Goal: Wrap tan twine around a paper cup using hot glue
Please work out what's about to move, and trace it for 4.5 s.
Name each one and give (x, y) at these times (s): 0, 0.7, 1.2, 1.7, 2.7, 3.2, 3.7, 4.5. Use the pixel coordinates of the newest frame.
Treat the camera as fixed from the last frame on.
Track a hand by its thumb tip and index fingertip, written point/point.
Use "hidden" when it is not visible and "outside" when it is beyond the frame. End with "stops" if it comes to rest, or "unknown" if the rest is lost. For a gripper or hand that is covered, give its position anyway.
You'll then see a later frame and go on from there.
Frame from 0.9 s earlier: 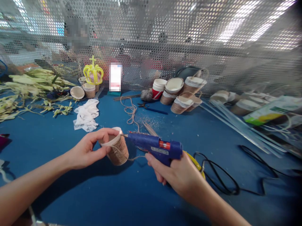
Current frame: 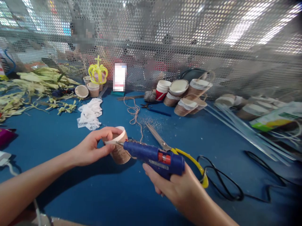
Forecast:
twine-wrapped paper cup: (119, 148) (119, 147) (120, 147) (118, 147) (119, 158) (121, 168) (121, 177) (124, 174)
blue hot glue gun: (156, 159) (160, 150) (158, 142) (173, 117) (171, 126) stops
tan twine strand: (141, 135) (141, 135) (141, 135) (141, 135) (135, 147) (138, 146) (140, 144) (140, 142)
left hand: (115, 143)/(106, 147) (114, 144)/(106, 148) (114, 146)/(106, 149) (112, 145)/(105, 147) (118, 153)/(108, 156) (120, 161)/(106, 162) (116, 166)/(104, 162) (118, 169)/(120, 161)
right hand: (145, 168)/(145, 173) (148, 154)/(155, 168) (147, 148)/(155, 163) (169, 121)/(173, 129) (138, 152)/(136, 157) (140, 149)/(140, 156) (138, 149)/(141, 158) (136, 155)/(139, 161)

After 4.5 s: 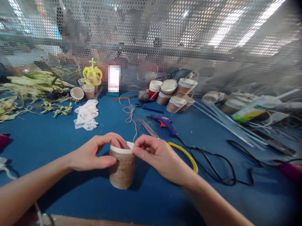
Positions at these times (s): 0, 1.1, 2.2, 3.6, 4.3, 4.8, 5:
twine-wrapped paper cup: (122, 166) (118, 161) (123, 162) (118, 138) stops
left hand: (117, 161)/(119, 155) (119, 152)/(118, 153) (124, 153)/(120, 154) (112, 135)/(109, 141) stops
right hand: (133, 148)/(135, 153) (130, 145)/(127, 144) (132, 145)/(127, 144) (165, 120)/(161, 119) (163, 122)/(159, 127) (162, 122)/(164, 134) (155, 131)/(158, 141)

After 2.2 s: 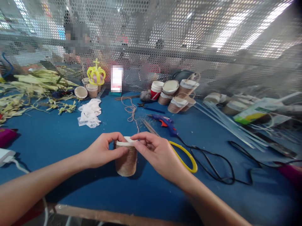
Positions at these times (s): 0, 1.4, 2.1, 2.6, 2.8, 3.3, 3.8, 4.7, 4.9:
twine-wrapped paper cup: (126, 157) (121, 135) stops
blue hot glue gun: (166, 122) (166, 122) (166, 122) (166, 122) (166, 122) (166, 122) (165, 121) (152, 137) (151, 139)
tan twine strand: (138, 129) (136, 118) stops
left hand: (127, 149)/(123, 150) (115, 132)/(112, 138) (116, 132)/(111, 138) (116, 131)/(111, 137) (115, 131)/(111, 137) (115, 131)/(111, 138) (114, 132)/(111, 137) (116, 129)/(112, 136) (115, 129)/(112, 136)
right hand: (135, 142)/(130, 141) (167, 119)/(162, 119) (164, 121)/(160, 126) (164, 121)/(165, 133) (157, 129)/(159, 139) (166, 124)/(163, 132) (170, 128)/(170, 126) (142, 141)/(144, 144) (142, 142)/(143, 145)

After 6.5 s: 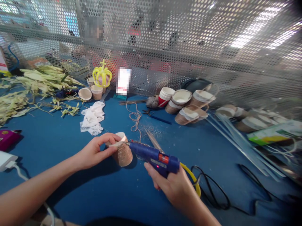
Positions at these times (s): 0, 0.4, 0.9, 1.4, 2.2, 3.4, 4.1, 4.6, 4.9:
twine-wrapped paper cup: (122, 151) (123, 151) (122, 151) (123, 151) (123, 151) (122, 150) (121, 163) (121, 170) (119, 174)
blue hot glue gun: (157, 158) (156, 154) (156, 154) (154, 160) (155, 151) (172, 134) stops
tan twine strand: (140, 136) (140, 136) (140, 136) (140, 136) (140, 136) (140, 136) (134, 140) (135, 138) (134, 143)
left hand: (115, 147)/(114, 151) (115, 147)/(113, 152) (115, 147)/(113, 153) (116, 147)/(112, 152) (115, 147)/(113, 152) (116, 146)/(113, 151) (118, 154)/(116, 158) (116, 158)/(114, 162) (116, 160)/(112, 164)
right hand: (146, 164)/(149, 176) (146, 158)/(147, 166) (147, 159)/(150, 171) (144, 166)/(152, 179) (147, 155)/(150, 166) (137, 147)/(138, 139) (134, 148)/(133, 154) (133, 151)/(130, 148) (132, 155)/(126, 153)

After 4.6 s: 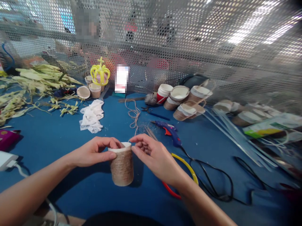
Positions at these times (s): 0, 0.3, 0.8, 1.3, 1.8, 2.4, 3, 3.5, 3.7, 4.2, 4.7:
twine-wrapped paper cup: (122, 164) (120, 169) (121, 152) (118, 152) (116, 153) (116, 152) (124, 145) stops
crumpled white wipes: (92, 116) (92, 116) (92, 116) (92, 116) (92, 116) (92, 116) (92, 116) (93, 120) (83, 137) (87, 138) (88, 143)
left hand: (117, 154)/(114, 158) (117, 156)/(112, 159) (118, 151)/(121, 132) (126, 153)/(125, 143) (122, 145)/(126, 145) (123, 145)/(125, 144) (105, 128)/(105, 117) (95, 126)/(94, 130) (97, 130)/(92, 131) (96, 120)/(97, 123) (108, 127)/(112, 120)
right hand: (133, 146)/(130, 144) (132, 150)/(126, 149) (133, 146)/(131, 152) (131, 146)/(129, 151) (131, 146)/(127, 147) (130, 148)/(128, 151) (131, 152)/(127, 157) (131, 154)/(126, 159) (131, 155)/(126, 160) (131, 152)/(126, 157) (133, 153)/(134, 135)

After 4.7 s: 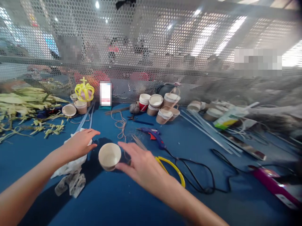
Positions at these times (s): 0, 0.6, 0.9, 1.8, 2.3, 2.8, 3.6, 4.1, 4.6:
twine-wrapped paper cup: (110, 157) (110, 157) (110, 157) (110, 157) (110, 157) (112, 148) (109, 147) stops
blue hot glue gun: (155, 134) (152, 133) (151, 127) (150, 127) (155, 129) (159, 128) (144, 156) (142, 158) (141, 157)
left hand: (95, 142)/(99, 133) (97, 141)/(95, 145) (97, 142)/(95, 145) (98, 144)/(95, 146) (100, 170)/(108, 143) (109, 153)/(118, 142) (113, 152)/(112, 141) (114, 154)/(109, 140) (114, 154)/(109, 139)
right hand: (119, 163)/(119, 145) (153, 137)/(155, 134) (154, 131)/(150, 132) (155, 133)/(153, 129) (156, 131)/(158, 133) (150, 136)/(151, 138) (133, 161)/(134, 162) (131, 163)/(130, 161) (132, 163)/(132, 161)

